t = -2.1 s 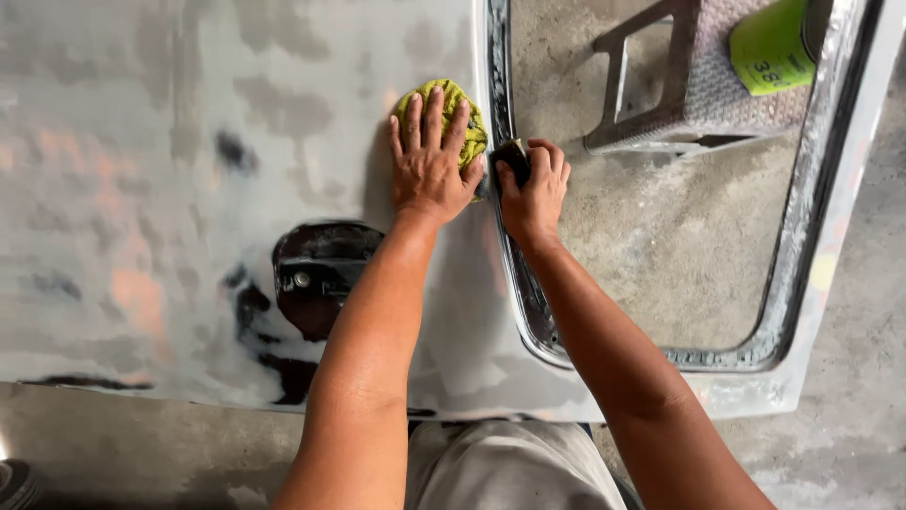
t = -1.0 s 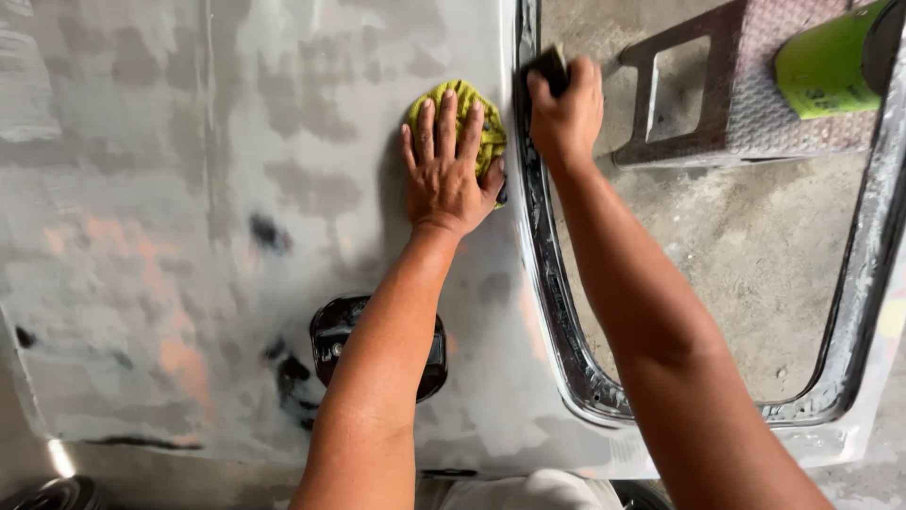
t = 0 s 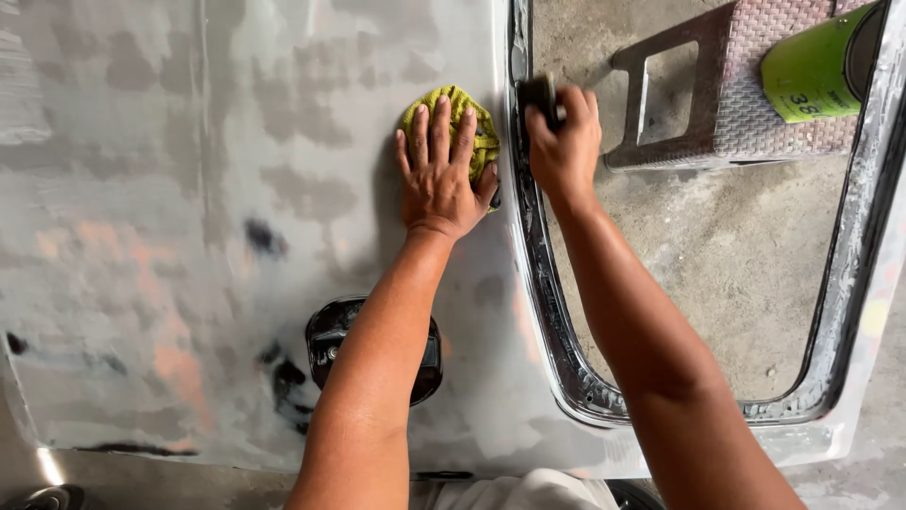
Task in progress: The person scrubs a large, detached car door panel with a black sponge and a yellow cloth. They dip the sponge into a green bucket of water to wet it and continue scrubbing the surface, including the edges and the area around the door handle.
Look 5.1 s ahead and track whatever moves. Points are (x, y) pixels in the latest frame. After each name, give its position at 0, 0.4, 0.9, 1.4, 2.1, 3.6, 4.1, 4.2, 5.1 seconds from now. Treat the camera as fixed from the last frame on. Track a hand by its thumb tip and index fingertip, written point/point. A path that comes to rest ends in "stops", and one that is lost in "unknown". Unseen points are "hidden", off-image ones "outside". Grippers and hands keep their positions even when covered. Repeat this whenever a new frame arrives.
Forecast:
yellow cloth: (449, 135) (452, 132) (452, 132) (455, 137) (470, 247) (433, 234) stops
black sponge: (537, 102) (527, 166) (526, 145) (536, 216) (559, 334) (543, 305) (546, 276) (537, 256) (543, 289)
left hand: (493, 164)/(470, 104) (492, 166)/(470, 105) (493, 167)/(471, 109) (492, 168)/(472, 112) (505, 273)/(489, 225) (471, 258)/(450, 208) stops
right hand: (533, 109)/(548, 98) (529, 173)/(546, 167) (527, 157)/(544, 149) (537, 221)/(547, 208) (559, 341)/(572, 332) (546, 302)/(555, 290) (552, 274)/(554, 258) (545, 253)/(548, 237) (546, 287)/(549, 274)

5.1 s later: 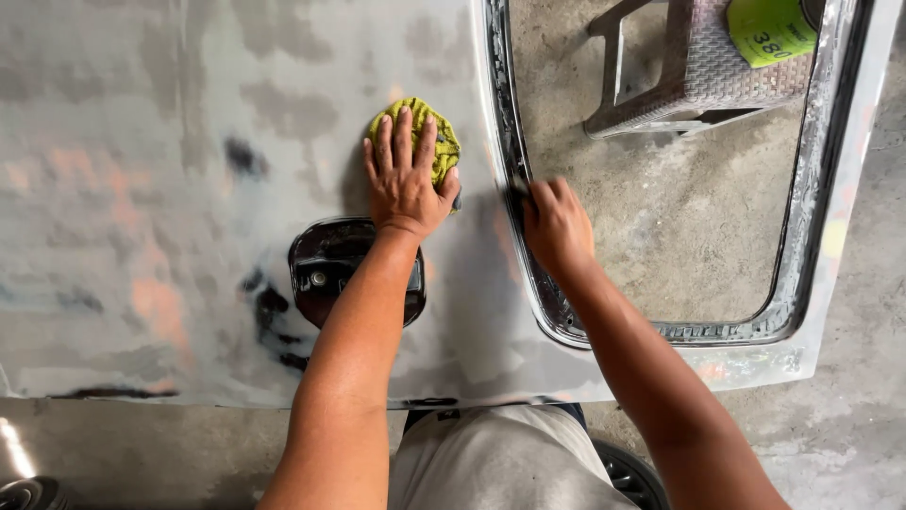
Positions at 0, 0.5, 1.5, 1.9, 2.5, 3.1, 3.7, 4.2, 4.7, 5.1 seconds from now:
yellow cloth: (413, 142) (414, 144) (410, 143) (475, 243) (322, 148) (264, 109) (450, 37) (230, 138) (231, 142) (235, 117)
black sponge: (522, 201) (513, 159) (561, 285) (523, 239) (449, 107) (380, 77) (468, 146) (406, 8) (415, 3) (473, 254)
left hand: (452, 170)/(428, 115) (452, 172)/(430, 117) (449, 169)/(427, 115) (492, 279)/(498, 237) (360, 164)/(330, 115) (314, 124)/(266, 78) (479, 81)/(480, 23) (268, 151)/(227, 114) (268, 153)/(225, 115) (278, 124)/(232, 87)
right hand: (525, 198)/(528, 187) (518, 161)/(523, 147) (561, 287)/(572, 272) (521, 234)/(526, 213) (411, 159)/(440, 97) (359, 160)/(378, 82) (422, 204)/(457, 147) (354, 89)/(396, 14) (374, 93)/(404, 11) (463, 327)/(461, 269)

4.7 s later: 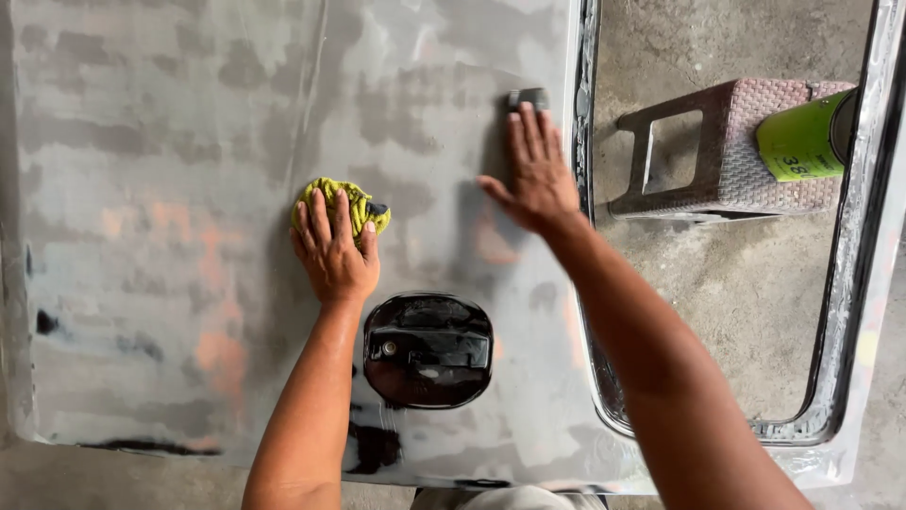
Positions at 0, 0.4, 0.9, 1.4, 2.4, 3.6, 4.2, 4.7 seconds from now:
yellow cloth: (340, 213) (345, 190) (496, 283) (465, 258) (406, 216) (393, 179) (329, 223) (543, 383)
black sponge: (528, 115) (546, 334) (560, 326) (562, 271) (568, 300) (565, 277) (520, 339) (601, 425)
left hand: (370, 224)/(339, 188) (382, 199)/(348, 164) (511, 314)/(519, 272) (470, 273)/(477, 240) (432, 232)/(418, 193) (419, 199)/(402, 161) (360, 231)/(333, 201) (553, 419)/(568, 385)
right hand: (478, 183)/(514, 119) (533, 405)/(534, 348) (523, 373)/(551, 327) (514, 310)/(548, 266) (523, 338)/(558, 295) (516, 318)/(551, 272) (495, 399)/(511, 344) (564, 471)/(589, 427)

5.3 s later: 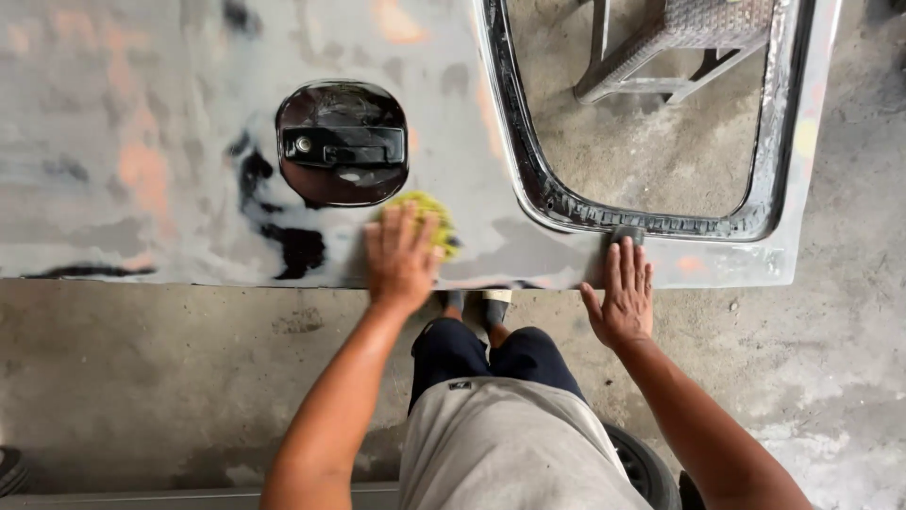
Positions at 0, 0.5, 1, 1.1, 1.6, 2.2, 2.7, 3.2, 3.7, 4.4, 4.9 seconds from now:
yellow cloth: (418, 228) (367, 232) (375, 235) (376, 235) (515, 256) (328, 253) (244, 248) (238, 249) (258, 226) (325, 188) (227, 193)
black sponge: (627, 246) (483, 253) (482, 234) (459, 243) (617, 256) (418, 258) (530, 271) (409, 242) (407, 205) (451, 169) (369, 182)
left hand: (435, 245)/(427, 208) (396, 239)/(370, 211) (404, 240)/(380, 213) (406, 240)/(380, 212) (526, 272)/(525, 236) (349, 257)/(319, 232) (271, 258)/(241, 229) (271, 262)/(250, 228) (285, 239)/(255, 207) (349, 201)/(336, 174) (247, 217)/(230, 176)
right hand: (582, 284)/(618, 243) (471, 309)/(476, 257) (453, 296)/(473, 236) (441, 310)/(447, 252) (570, 280)/(609, 247) (409, 320)/(418, 261) (484, 317)/(524, 266) (375, 282)/(406, 235) (387, 259)/(404, 210) (425, 229)/(442, 174) (344, 236)/(356, 186)

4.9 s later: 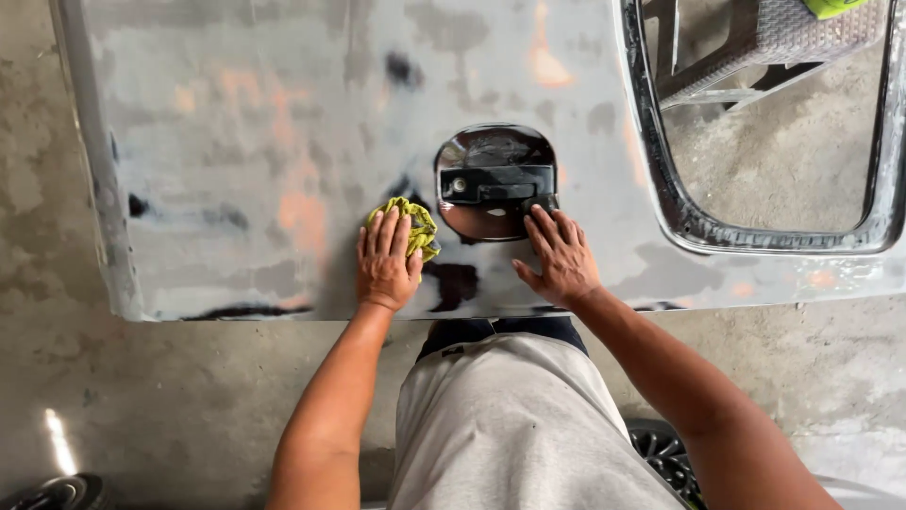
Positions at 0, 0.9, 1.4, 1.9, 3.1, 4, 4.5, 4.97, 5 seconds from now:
yellow cloth: (402, 231) (399, 232) (398, 231) (398, 231) (461, 230) (396, 226) (452, 218) (480, 220) (472, 220)
black sponge: (542, 215) (478, 232) (470, 230) (458, 227) (544, 224) (457, 228) (534, 222) (545, 124) (543, 123)
left hand: (419, 253)/(406, 215) (415, 254)/(403, 215) (416, 253)/(402, 215) (417, 254)/(403, 216) (474, 252)/(473, 216) (413, 248)/(396, 208) (467, 242)/(458, 203) (496, 241)/(490, 211) (487, 240)/(480, 211)
right hand: (517, 267)/(529, 219) (459, 265)/(477, 219) (474, 264)/(476, 218) (450, 270)/(457, 219) (548, 263)/(541, 223) (447, 262)/(452, 223) (533, 240)/(528, 213) (546, 133)/(546, 118) (546, 132)/(545, 116)

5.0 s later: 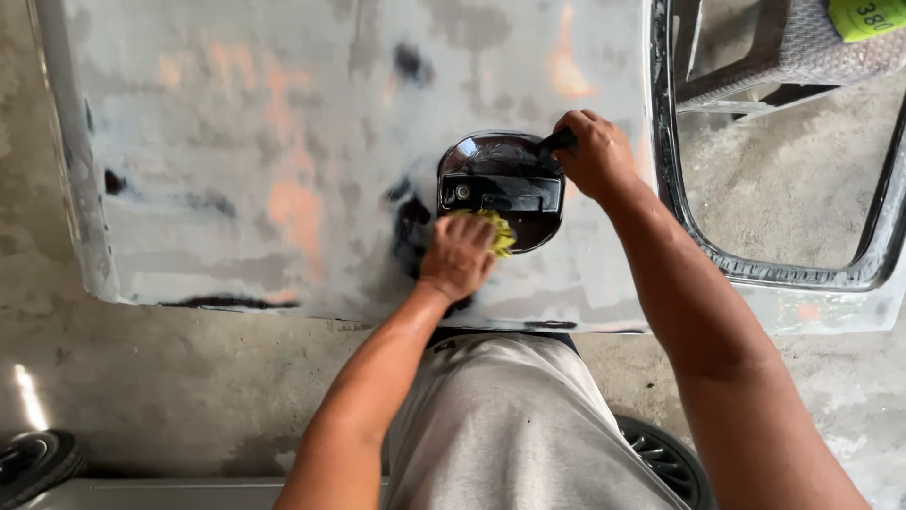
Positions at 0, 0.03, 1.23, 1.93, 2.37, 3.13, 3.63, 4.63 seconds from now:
yellow cloth: (480, 234) (471, 232) (488, 168) (400, 175) (401, 172) (398, 171) (398, 170) (489, 171)
black sponge: (558, 143) (556, 142) (605, 143) (559, 140) (525, 133) (496, 134) (512, 138) (599, 150)
left hand: (494, 256)/(491, 225) (485, 254)/(481, 224) (501, 171)/(495, 160) (409, 179)/(399, 150) (415, 181)/(399, 147) (415, 181)/(399, 149) (416, 181)/(399, 149) (492, 162)/(496, 150)
right hand: (558, 152)/(560, 137) (558, 150)/(559, 135) (598, 151)/(620, 134) (550, 155)/(565, 127) (520, 147)/(529, 119) (495, 153)/(507, 119) (512, 155)/(526, 123) (590, 158)/(624, 143)

